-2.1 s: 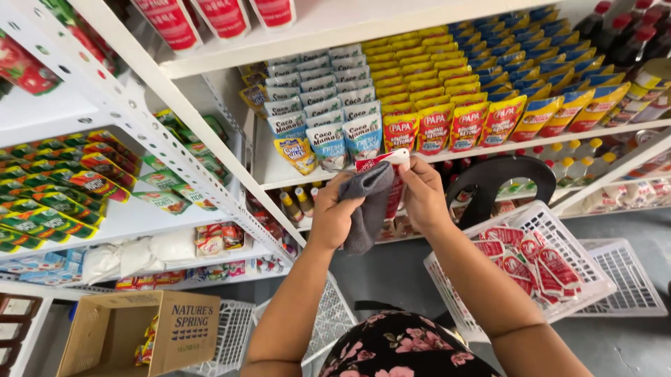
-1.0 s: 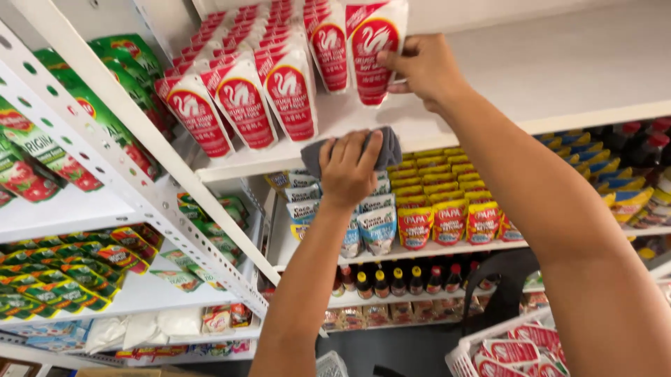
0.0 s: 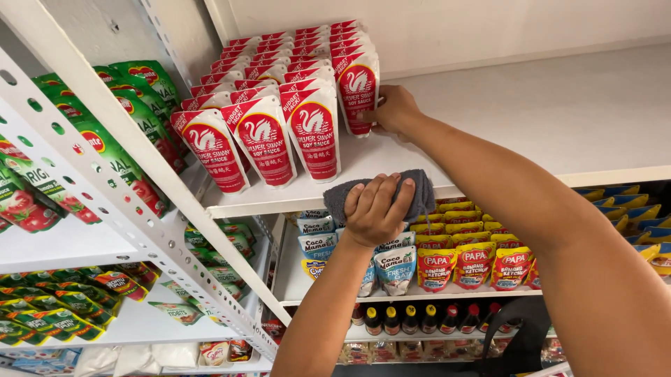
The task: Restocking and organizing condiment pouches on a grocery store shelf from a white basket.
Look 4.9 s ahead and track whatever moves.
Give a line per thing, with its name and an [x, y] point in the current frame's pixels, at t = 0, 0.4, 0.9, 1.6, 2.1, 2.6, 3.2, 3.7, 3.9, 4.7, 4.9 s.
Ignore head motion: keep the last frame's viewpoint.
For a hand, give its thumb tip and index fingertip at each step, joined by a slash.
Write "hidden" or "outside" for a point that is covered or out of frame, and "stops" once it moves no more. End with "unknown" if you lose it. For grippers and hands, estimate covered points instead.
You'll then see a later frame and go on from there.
gray cloth: [382, 197] [381, 195] [443, 279] outside outside outside outside [503, 374] [523, 360] outside [482, 372]
red and white soy sauce pouch: [359, 94] [363, 121] stops
red and white soy sauce pouch: hidden hidden hidden hidden hidden outside outside [536, 358] [531, 355] [508, 341] [490, 335]
left hand: [399, 195]/[408, 178] [399, 195]/[407, 177] [456, 301]/[456, 269] outside outside outside outside outside/[496, 356] outside/[544, 345] outside/[513, 376] outside/[486, 360]
right hand: [358, 117]/[365, 106] [369, 120]/[388, 87] [574, 290]/[593, 268] outside outside outside [595, 340]/[592, 357] [529, 320]/[530, 325] [521, 324]/[514, 324] [518, 313]/[506, 314] [499, 325]/[484, 319]

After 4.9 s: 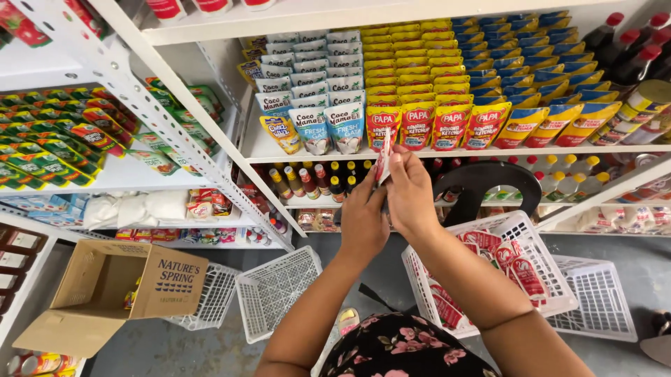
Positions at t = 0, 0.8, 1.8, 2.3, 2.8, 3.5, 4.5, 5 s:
gray cloth: [382, 194] [315, 174] outside [293, 1] [295, 1] [313, 2] [463, 256] [437, 275]
red and white soy sauce pouch: [385, 157] [339, 127] outside outside outside outside stops
left hand: [383, 209]/[386, 184] [309, 173]/[328, 157] [306, 6]/outside [301, 10]/outside [305, 11]/outside [326, 25]/outside [456, 260]/[461, 245] [431, 282]/[435, 267]
right hand: [400, 155]/[392, 152] [360, 138]/[356, 133] outside outside outside outside [482, 278]/[483, 277] [463, 282]/[466, 272]

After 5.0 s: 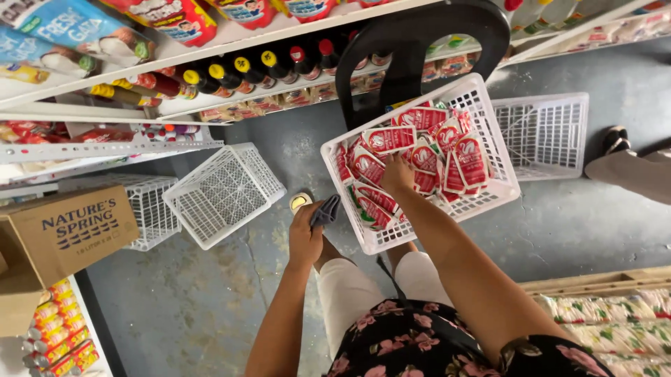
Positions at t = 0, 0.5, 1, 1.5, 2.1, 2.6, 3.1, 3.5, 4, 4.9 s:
gray cloth: [325, 212] [313, 192] [325, 204] [353, 290] [266, 273] [168, 287] outside hidden hidden hidden
red and white soy sauce pouch: [369, 167] [364, 177] [340, 187] [324, 157] [322, 172] [218, 125] [10, 157] outside hidden hidden
left hand: [319, 221]/[321, 203] [309, 203]/[308, 186] [326, 223]/[331, 192] [320, 296]/[348, 274] [285, 278]/[272, 264] [164, 293]/[158, 282] outside unknown
right hand: [385, 173]/[390, 159] [377, 192]/[381, 181] [409, 181]/[334, 173] [347, 147]/[307, 152] [305, 157]/[281, 175] [224, 121]/[209, 106] [35, 137]/[48, 141] unknown

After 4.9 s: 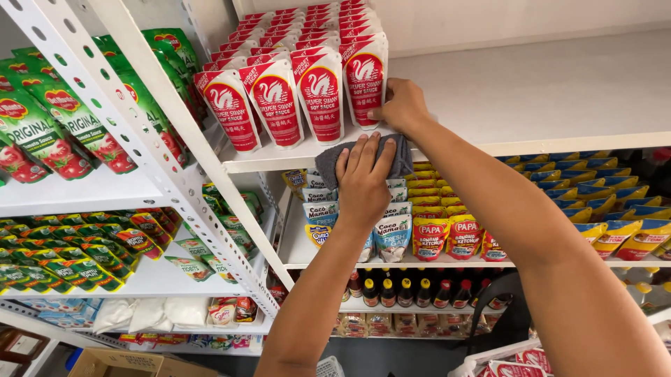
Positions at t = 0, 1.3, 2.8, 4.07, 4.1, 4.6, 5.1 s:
gray cloth: [365, 159] [534, 360] outside [540, 340] [536, 341] outside [488, 305]
red and white soy sauce pouch: hidden hidden hidden [539, 312] [539, 311] [494, 304] [500, 308]
left hand: [376, 171]/[390, 141] [535, 366]/[530, 347] outside [545, 363]/[568, 341] [541, 364]/[564, 343] outside/[483, 364] [492, 324]/[514, 298]
right hand: [369, 115]/[379, 98] [616, 357]/[610, 359] outside [609, 307]/[516, 307] [608, 305]/[511, 307] [509, 284]/[472, 285] [483, 272]/[460, 261]

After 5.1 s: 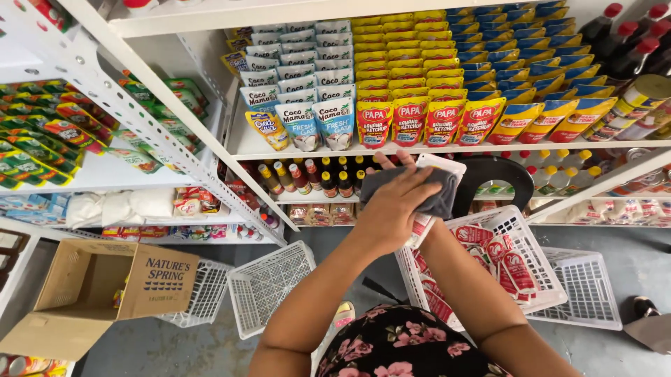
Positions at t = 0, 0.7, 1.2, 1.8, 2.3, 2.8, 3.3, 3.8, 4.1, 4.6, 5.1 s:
gray cloth: [413, 191] [351, 199] [306, 137] outside [240, 7] [243, 13] [344, 121] [417, 230] [443, 250] [441, 261] [432, 217]
red and white soy sauce pouch: [432, 194] [377, 156] [336, 101] outside outside outside outside stops
left hand: [415, 207]/[436, 183] [345, 206]/[357, 176] [301, 123]/[307, 108] outside [255, 27]/outside [256, 30]/outside [331, 141]/[339, 110] [425, 226]/[414, 217] [450, 245]/[440, 238] [445, 255]/[436, 249] [433, 223]/[426, 213]
right hand: [422, 162]/[401, 151] [396, 131]/[392, 137] [339, 123]/[337, 102] outside outside outside [402, 92]/[420, 68] [509, 230]/[508, 231] [471, 272]/[472, 270] [450, 300]/[449, 300] [474, 251]/[463, 231]

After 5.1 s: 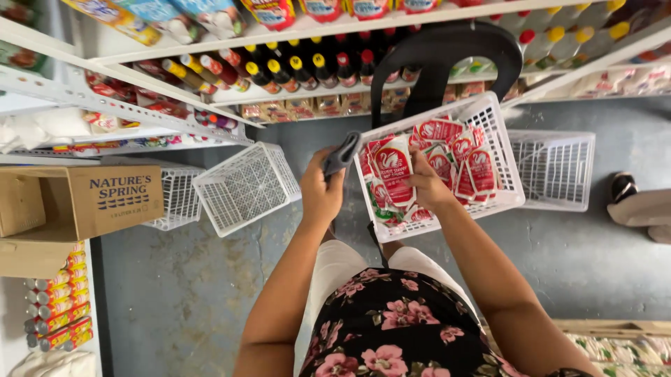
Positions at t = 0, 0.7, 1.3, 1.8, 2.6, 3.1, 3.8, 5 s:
gray cloth: [342, 155] [299, 177] [196, 138] [188, 194] outside outside outside outside
red and white soy sauce pouch: [394, 170] [309, 125] [294, 145] [265, 104] outside outside hidden hidden
left hand: [341, 163]/[334, 149] [311, 201]/[324, 174] [186, 155]/[171, 117] [173, 211]/[181, 184] outside outside outside outside
right hand: [407, 181]/[398, 154] [393, 130]/[318, 94] [293, 116]/[257, 107] [285, 64]/[252, 71] [22, 111]/[2, 77] outside outside outside

